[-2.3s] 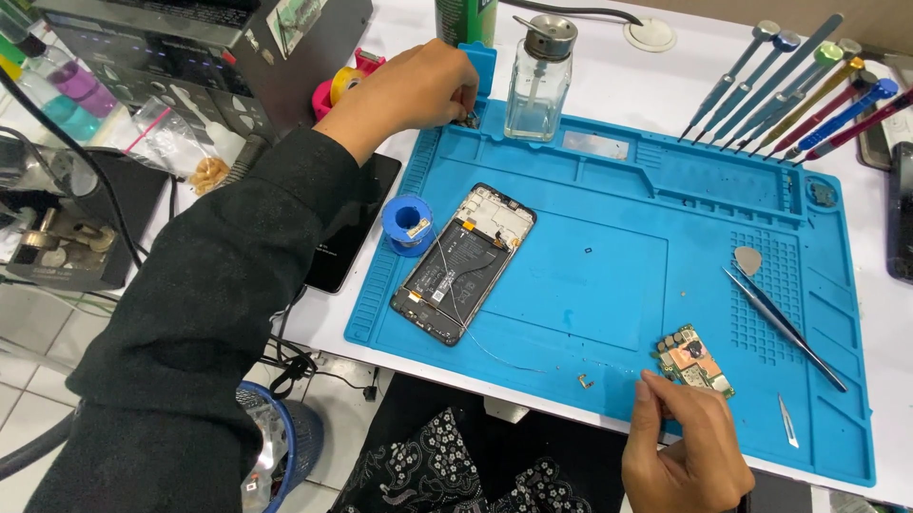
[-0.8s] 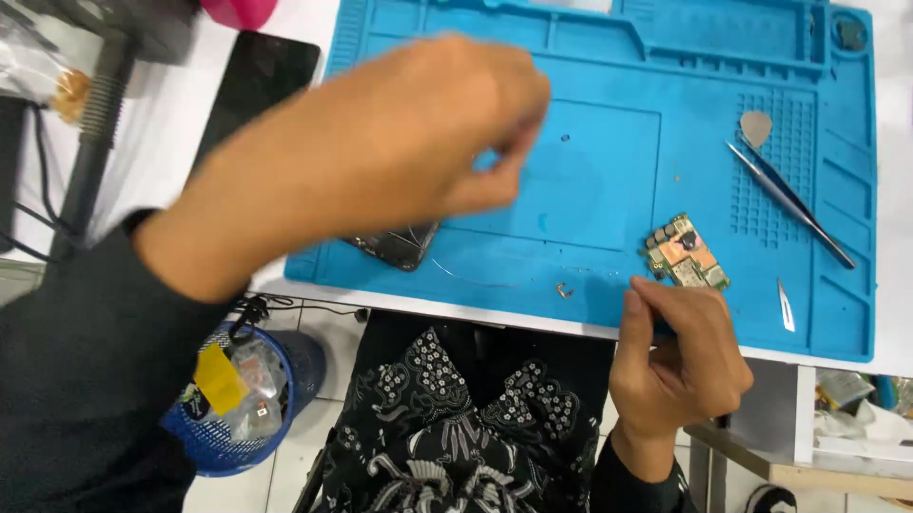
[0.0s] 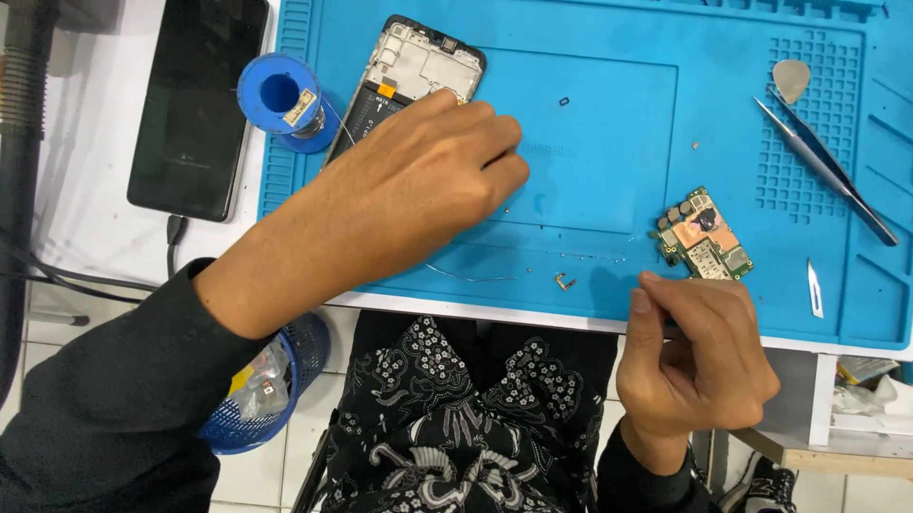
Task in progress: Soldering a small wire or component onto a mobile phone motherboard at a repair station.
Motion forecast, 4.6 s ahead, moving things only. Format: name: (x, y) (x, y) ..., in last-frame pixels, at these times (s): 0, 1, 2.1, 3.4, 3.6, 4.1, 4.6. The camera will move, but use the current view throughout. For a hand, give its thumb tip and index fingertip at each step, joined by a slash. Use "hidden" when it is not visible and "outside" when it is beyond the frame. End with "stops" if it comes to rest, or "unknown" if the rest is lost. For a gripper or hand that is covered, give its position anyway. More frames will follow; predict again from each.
left hand: (466, 155)/(468, 195) (386, 213)/(393, 209) (453, 165)/(467, 191) (590, 258)/(582, 286) (596, 270)/(588, 302) (605, 255)/(602, 274) (621, 306)/(616, 319)
right hand: (643, 282)/(649, 281) (636, 273)/(646, 274) (637, 285)/(646, 287) (617, 286)/(642, 285) (605, 277)/(622, 277) (615, 261)/(623, 264) (665, 308)/(663, 305)

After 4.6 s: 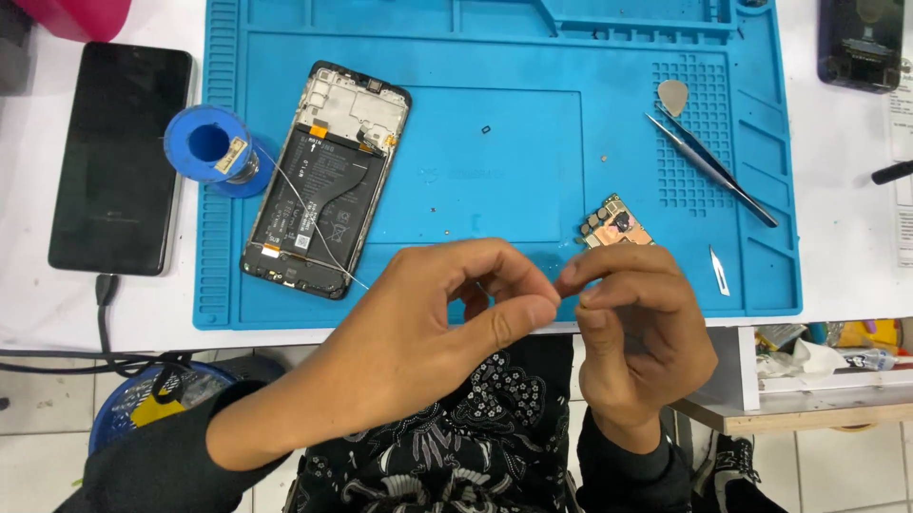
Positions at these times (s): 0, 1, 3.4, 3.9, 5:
green-grip soldering iron: hidden hidden hidden (590, 238) (554, 218)
left hand: (551, 302)/(552, 315) (507, 289)/(501, 292) outside (332, 101)/(322, 104) (330, 186)/(328, 187)
right hand: (590, 299)/(590, 297) (569, 285)/(558, 281) unknown

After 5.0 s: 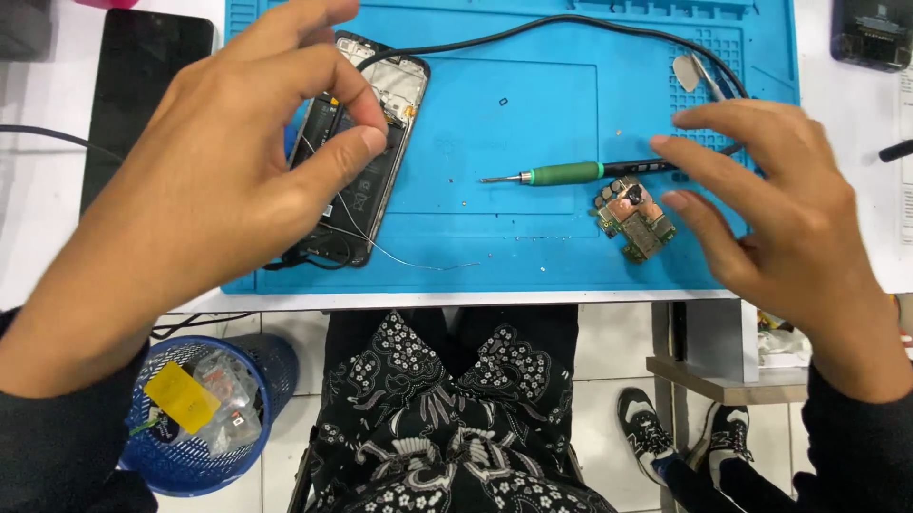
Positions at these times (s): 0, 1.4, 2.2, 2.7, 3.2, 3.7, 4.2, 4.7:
metal tweezers: (712, 86) (842, 177) (762, 273) (669, 257) (641, 299) (662, 268) (596, 167) (580, 160)
small L-shaped flex cable: hidden (504, 240) (491, 189) (483, 169) (481, 174) (489, 182) (483, 173) (482, 174)
left hand: (366, 136)/(364, 137) (495, 237)/(498, 243) (471, 169)/(487, 163) (471, 152)/(479, 137) (477, 159)/(482, 142) (472, 157)/(484, 155) (467, 155)/(478, 147) (456, 151)/(475, 154)
right hand: (675, 188)/(666, 140) (862, 162)/(853, 176) (729, 273)/(729, 260) (609, 275)/(610, 266) (585, 308)/(599, 286) (597, 271)/(603, 256) (548, 188)/(558, 172) (538, 188)/(545, 170)

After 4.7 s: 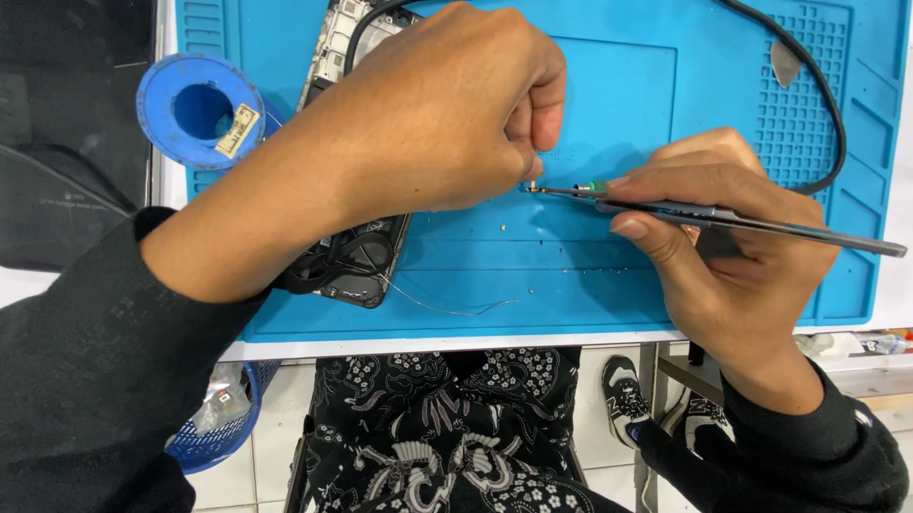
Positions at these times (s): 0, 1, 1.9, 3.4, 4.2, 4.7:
metal tweezers: (720, 218) (718, 213) (739, 279) (658, 237) (661, 236) (744, 265)
small L-shaped flex cable: (534, 187) (535, 184) (532, 184) (534, 183) (535, 183) (548, 162)
left hand: (500, 153)/(525, 160) (509, 152)/(529, 157) (509, 154)/(527, 157) (504, 154)/(529, 156) (507, 156)/(533, 155) (552, 151)/(549, 135)
right hand: (614, 217)/(620, 189) (610, 215)/(618, 188) (623, 268)/(631, 245) (574, 243)/(576, 213) (579, 238)/(581, 213) (660, 262)/(664, 228)

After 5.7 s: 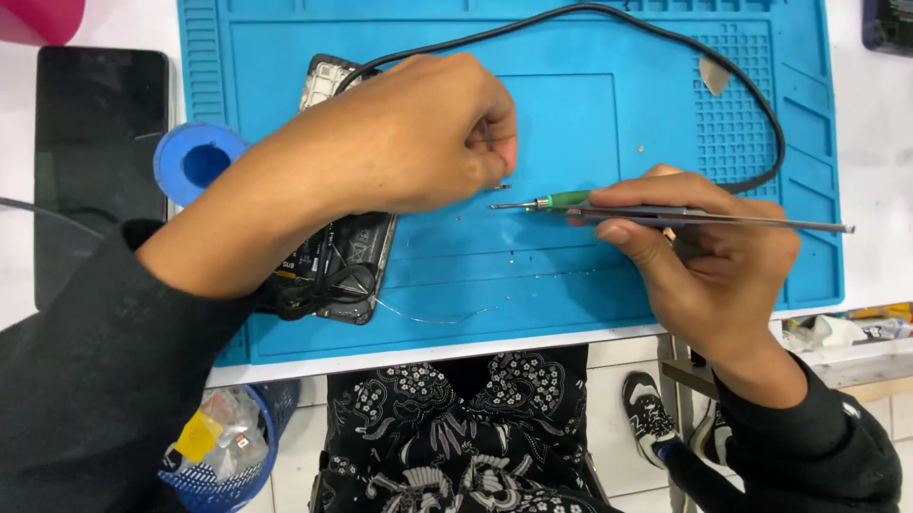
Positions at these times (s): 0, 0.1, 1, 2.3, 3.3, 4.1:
metal tweezers: (692, 218) (688, 214) (668, 212) (662, 208) (666, 206) (664, 263)
left hand: (487, 161)/(490, 185) (483, 162)/(496, 185) (474, 176)/(501, 173) stops
right hand: (599, 220)/(607, 192) (598, 217)/(606, 191) (576, 221)/(582, 194) (568, 219)/(574, 193) (571, 220)/(580, 193) (576, 244)/(594, 217)

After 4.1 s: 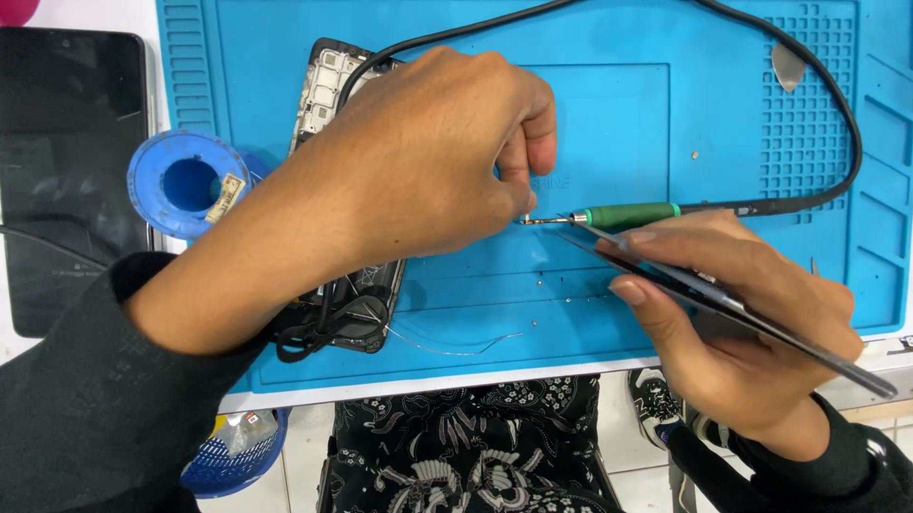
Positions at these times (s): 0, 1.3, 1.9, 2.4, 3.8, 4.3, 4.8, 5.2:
metal tweezers: (725, 306) (666, 323) (676, 309) (677, 309) (804, 299) stops
small L-shaped flex cable: (528, 219) (525, 222) (523, 221) (523, 220) (545, 213) (560, 252) (565, 268) (565, 267)
left hand: (502, 187)/(526, 184) (491, 182)/(525, 187) (487, 184)/(523, 185) (489, 184)/(525, 185) (527, 182)/(551, 169) (551, 228)/(572, 205) (547, 242)/(583, 221) (547, 241)/(582, 220)
right hand: (618, 274)/(641, 243) (592, 296)/(604, 257) (595, 280)/(604, 243) (595, 283)/(605, 244) (758, 286)/(781, 226) (761, 276)/(767, 216) (759, 278)/(759, 223) (763, 278)/(761, 223)

